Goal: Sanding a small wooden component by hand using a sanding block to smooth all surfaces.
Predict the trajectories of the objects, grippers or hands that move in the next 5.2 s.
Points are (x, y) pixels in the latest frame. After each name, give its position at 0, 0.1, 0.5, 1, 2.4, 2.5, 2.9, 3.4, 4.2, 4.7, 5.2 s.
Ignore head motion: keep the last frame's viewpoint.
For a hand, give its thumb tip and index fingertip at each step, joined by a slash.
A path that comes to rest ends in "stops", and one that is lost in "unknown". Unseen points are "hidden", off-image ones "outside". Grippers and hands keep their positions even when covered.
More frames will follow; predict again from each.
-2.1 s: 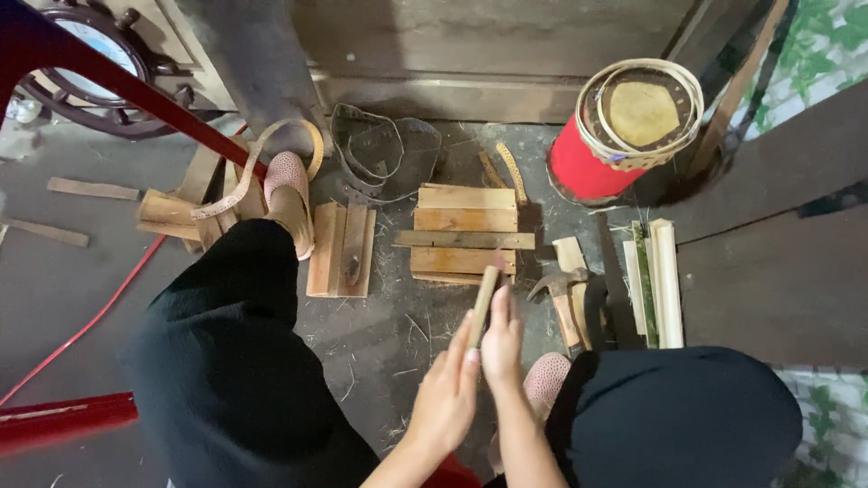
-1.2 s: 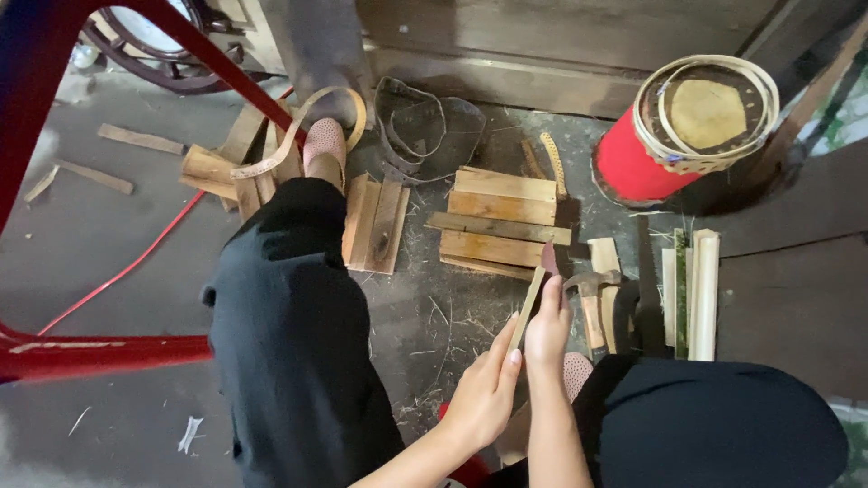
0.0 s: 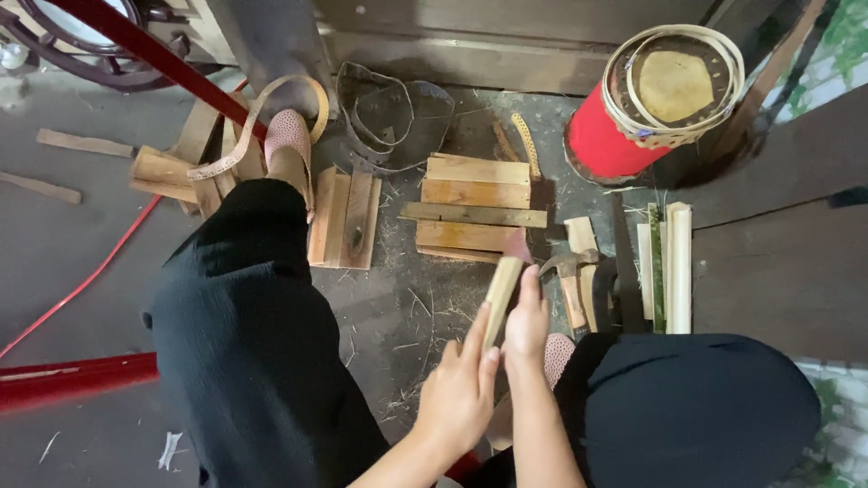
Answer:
small pale wooden slat: (496, 306) (498, 308) (482, 301) (491, 308) (487, 312) (478, 309) (469, 298) (476, 298) (482, 332) stops
maroon sandpaper piece: (518, 252) (520, 251) (507, 269) (522, 258) (520, 256) (512, 267) (534, 263) (492, 278) (481, 259) (525, 259) (526, 255)
left hand: (493, 351)/(485, 305) (493, 351)/(486, 306) (479, 342)/(472, 299) (485, 348)/(481, 308) (480, 351)/(478, 307) (472, 347)/(469, 307) (464, 335)/(459, 292) (483, 345)/(474, 298) (443, 313)/(505, 372) (460, 323)/(490, 343) (467, 334)/(488, 365)
right hand: (534, 268)/(519, 274) (533, 273)/(516, 273) (518, 281)/(506, 277) (532, 275)/(520, 269) (528, 271)/(514, 233) (513, 280)/(507, 247) (552, 273)/(551, 271) (515, 273)/(502, 264) (529, 272)/(493, 262) (550, 268)/(537, 263) (542, 267)/(515, 281)

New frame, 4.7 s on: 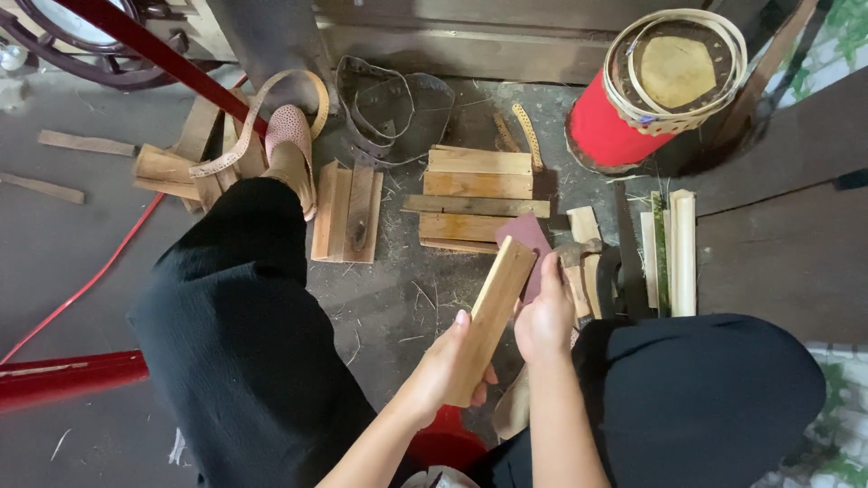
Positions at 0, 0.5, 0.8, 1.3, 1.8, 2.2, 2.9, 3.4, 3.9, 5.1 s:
small pale wooden slat: (490, 320) (492, 321) (485, 311) (479, 306) (481, 304) (482, 303) (481, 306) (480, 304) (474, 307) (482, 321)
maroon sandpaper piece: (529, 247) (530, 244) (521, 244) (511, 264) (513, 255) (513, 261) (511, 260) (507, 254) (501, 263) (538, 257)
left hand: (465, 311)/(495, 331) (472, 322)/(494, 352) (473, 325)/(484, 347) (471, 324)/(478, 352) (474, 325)/(475, 307) (475, 329)/(475, 294) (475, 327)/(474, 296) (474, 326)/(470, 295) (467, 324)/(465, 299) (466, 312)/(493, 330)
right hand: (554, 255)/(541, 251) (546, 255)/(519, 269) (533, 261)/(512, 253) (506, 276)/(506, 247) (511, 263)/(509, 240) (512, 270)/(510, 250) (511, 272)/(503, 255) (512, 264)/(493, 268) (505, 269)/(483, 279) (547, 259)/(536, 259)

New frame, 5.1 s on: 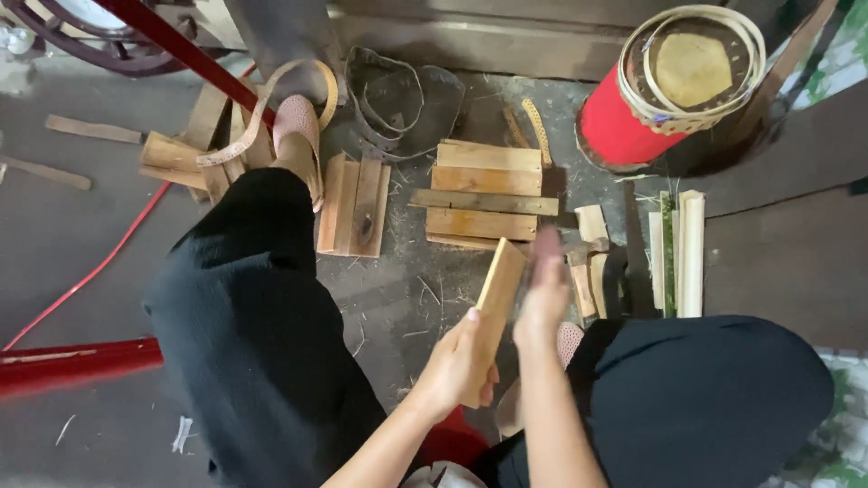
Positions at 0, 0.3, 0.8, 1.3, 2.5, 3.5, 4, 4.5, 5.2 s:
small pale wooden slat: (491, 319) (491, 315) (490, 302) (490, 303) (493, 293) (476, 281) (372, 197) (356, 185) (343, 186)
maroon sandpaper piece: (547, 255) (538, 256) (525, 260) (518, 255) (521, 289) (526, 274) (505, 275) (497, 268) (485, 273)
left hand: (475, 309)/(501, 327) (472, 304)/(495, 334) (476, 316)/(495, 301) (483, 322)/(487, 291) (495, 325)/(475, 279) (472, 302)/(452, 283) (373, 222)/(364, 229) (366, 201)/(338, 191) (373, 217)/(369, 181)
right hand: (556, 257)/(544, 257) (556, 261)/(545, 261) (523, 264)/(516, 258) (520, 260)/(497, 293) (541, 267)/(516, 267) (522, 269)/(515, 279) (511, 276)/(511, 286) (495, 268)/(492, 292) (479, 275)/(489, 266)

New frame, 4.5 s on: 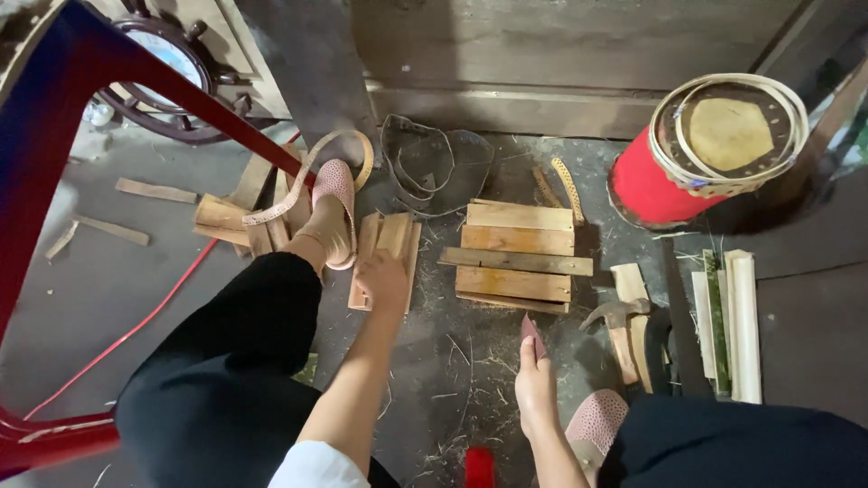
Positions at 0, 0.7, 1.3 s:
maroon sandpaper piece: (533, 338) (520, 342) (510, 353)
left hand: (400, 262)/(373, 252) (406, 277)/(403, 242) (410, 272)/(397, 248)
right hand: (531, 339)/(527, 362) (514, 345)/(524, 334) (502, 353)/(521, 340)

